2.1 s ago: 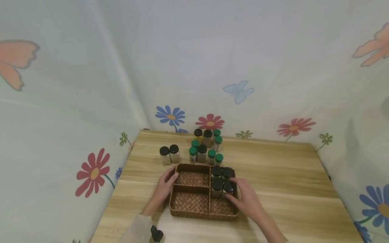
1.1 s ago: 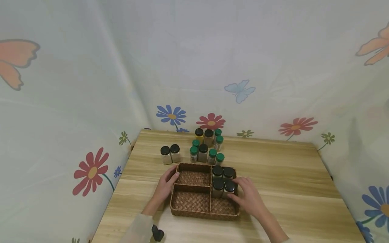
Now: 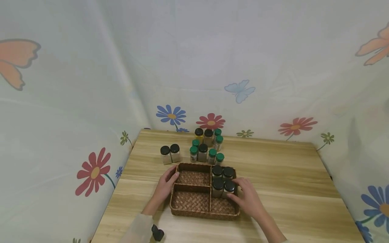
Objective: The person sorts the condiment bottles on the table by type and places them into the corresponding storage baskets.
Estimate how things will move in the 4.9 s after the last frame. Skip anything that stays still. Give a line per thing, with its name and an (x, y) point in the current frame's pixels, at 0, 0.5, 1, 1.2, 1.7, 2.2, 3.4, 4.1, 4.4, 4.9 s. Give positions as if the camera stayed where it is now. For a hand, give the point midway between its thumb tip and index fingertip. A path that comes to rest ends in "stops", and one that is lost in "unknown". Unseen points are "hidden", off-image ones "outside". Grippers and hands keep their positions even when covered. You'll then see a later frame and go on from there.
right hand: (224, 186) (224, 186) (227, 185) (229, 185) (234, 185) (236, 183) (235, 180) (232, 177) (230, 173) (226, 167)

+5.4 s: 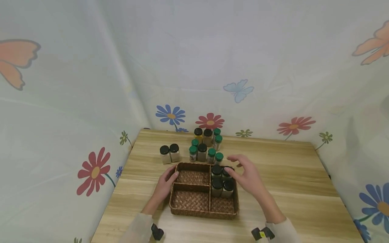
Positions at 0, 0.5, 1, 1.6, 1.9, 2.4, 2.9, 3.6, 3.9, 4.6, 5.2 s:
small green-lidded spice bottle: (219, 159) (219, 159) (219, 159) (218, 158) (219, 158) (212, 154) (191, 167) (184, 170) stops
right hand: (222, 162) (221, 158) (217, 155) (214, 156) (215, 155) (208, 152) (187, 162) (179, 166) (178, 166) (185, 162) (204, 149)

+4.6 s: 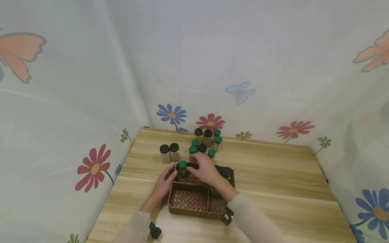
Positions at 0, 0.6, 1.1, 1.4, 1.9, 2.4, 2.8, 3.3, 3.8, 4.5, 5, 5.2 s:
small green-lidded spice bottle: (211, 155) (211, 155) (210, 156) (211, 156) (212, 155) (205, 156) (196, 161) (194, 167) (191, 169) stops
right hand: (185, 161) (205, 149) (206, 151) (206, 153) (207, 151) (201, 153) (192, 159) (189, 163) (187, 166) (187, 167) (197, 152) (207, 143)

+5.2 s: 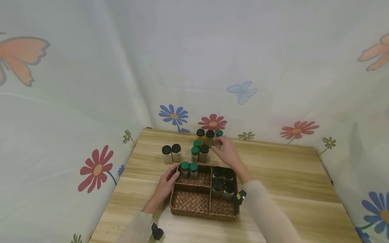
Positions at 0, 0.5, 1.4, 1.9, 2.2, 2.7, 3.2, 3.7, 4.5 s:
small green-lidded spice bottle: (219, 144) (219, 144) (222, 147) (220, 148) (213, 150) (205, 162) (204, 168) stops
right hand: (209, 144) (214, 140) (218, 145) (215, 145) (208, 148) (199, 159) (199, 165) stops

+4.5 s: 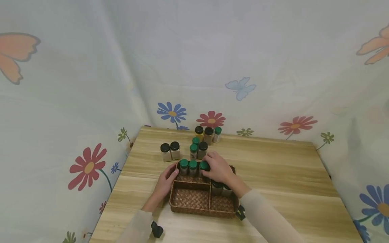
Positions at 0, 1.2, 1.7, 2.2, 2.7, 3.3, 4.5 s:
small green-lidded spice bottle: (217, 134) (217, 134) (217, 134) (217, 134) (216, 134) (216, 135) (220, 148)
right hand: (198, 166) (197, 163) (213, 143) (216, 132) (213, 131) (212, 131) (217, 144)

